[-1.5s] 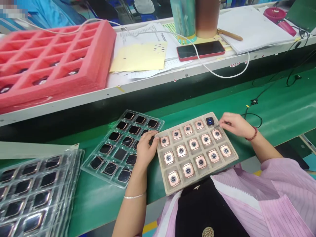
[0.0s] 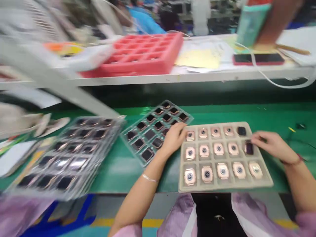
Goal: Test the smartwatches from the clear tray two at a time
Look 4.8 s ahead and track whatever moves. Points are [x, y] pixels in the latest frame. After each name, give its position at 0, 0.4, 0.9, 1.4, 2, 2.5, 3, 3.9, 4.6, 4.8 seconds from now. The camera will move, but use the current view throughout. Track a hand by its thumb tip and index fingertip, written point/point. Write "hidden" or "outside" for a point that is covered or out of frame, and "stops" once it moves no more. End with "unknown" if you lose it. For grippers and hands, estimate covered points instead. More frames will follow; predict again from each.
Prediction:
black charging cable: [298, 145] [303, 150] [302, 155] [312, 156] [304, 158] [301, 158] [303, 159] [302, 157] [303, 156] [301, 154]
rose-gold smartwatch: [239, 170] [239, 170] [239, 170] [239, 170] [242, 172] [244, 175] [244, 176] [243, 175] [242, 170] [242, 170]
right hand: [251, 141]/[253, 146] [263, 168]/[264, 174] [266, 163]/[269, 172] [261, 165]/[264, 169] [251, 174]/[251, 179] [249, 173]/[250, 177] [249, 170]/[250, 175] [252, 170]/[251, 174] [243, 152]/[243, 156] [244, 146]/[243, 150]

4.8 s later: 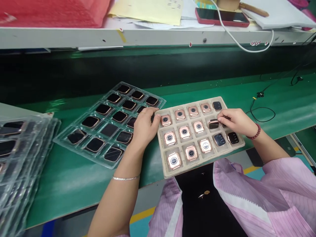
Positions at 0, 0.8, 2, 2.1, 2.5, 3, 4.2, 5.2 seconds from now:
black charging cable: [261, 114] [257, 111] [250, 107] [249, 109] [249, 105] [248, 108] [253, 113] [252, 113]
right hand: [219, 119]/[219, 123] [214, 107]/[213, 110] [200, 110]/[200, 114] [199, 109]/[201, 113] [196, 106]/[204, 111] [202, 112]/[203, 115] [204, 126]/[209, 129] [208, 121]/[209, 124]

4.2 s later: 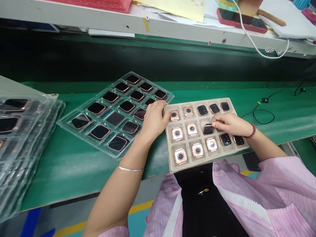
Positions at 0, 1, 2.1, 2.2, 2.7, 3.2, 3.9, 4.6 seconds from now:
black charging cable: [262, 117] [262, 117] [259, 123] [259, 123] [257, 123] [256, 125] [248, 128] [246, 127]
right hand: [212, 124]/[215, 128] [216, 121]/[216, 123] [216, 142]/[217, 144] [215, 140]/[217, 143] [216, 142]/[218, 144] [216, 138]/[215, 139] [207, 146]/[208, 151] [201, 134]/[203, 136]

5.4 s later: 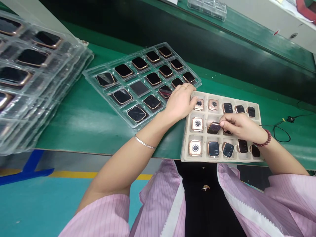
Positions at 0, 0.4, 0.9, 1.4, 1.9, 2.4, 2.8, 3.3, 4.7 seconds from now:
black charging cable: [280, 134] [279, 131] [284, 128] [278, 126] [274, 123] [271, 121] [268, 129] [274, 126] [272, 134]
right hand: [219, 124]/[223, 130] [221, 107]/[221, 111] [219, 100]/[224, 110] [214, 100]/[213, 105] [205, 99]/[210, 107] [202, 99]/[206, 104] [204, 132]/[209, 137] [205, 121]/[208, 129] [202, 142]/[211, 149]

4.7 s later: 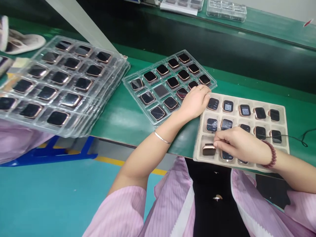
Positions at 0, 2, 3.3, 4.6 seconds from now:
beige compartment tray: [243, 132] [169, 75] [169, 84] [169, 84]
black charging cable: [301, 140] hidden outside outside
rose-gold smartwatch: [275, 115] [211, 69] [202, 80] [202, 80]
rose-gold smartwatch: [276, 136] [199, 74] [192, 86] [192, 86]
rose-gold smartwatch: hidden [188, 82] [186, 92] [186, 92]
rose-gold smartwatch: hidden [172, 90] [172, 101] [172, 101]
rose-gold smartwatch: [260, 133] [173, 67] [170, 81] [170, 81]
rose-gold smartwatch: [260, 113] [199, 55] [192, 69] [192, 69]
left hand: [208, 94]/[211, 94] [149, 92]/[146, 84] [157, 100]/[148, 78] [206, 104]/[206, 98]

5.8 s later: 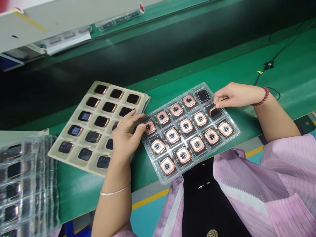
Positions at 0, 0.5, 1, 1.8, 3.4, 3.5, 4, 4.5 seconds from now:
clear plastic tray of rose-gold watches: [189, 130] [186, 129] [184, 127] stops
black charging cable: [271, 92] [264, 97] [270, 98] [267, 97] [266, 97] stops
right hand: [214, 106]/[219, 107] [234, 127]/[238, 133] [230, 121]/[231, 126] [213, 131]/[215, 135] [203, 117]/[201, 120] [201, 116]/[201, 119] [202, 107]/[204, 114] [198, 108]/[201, 112]

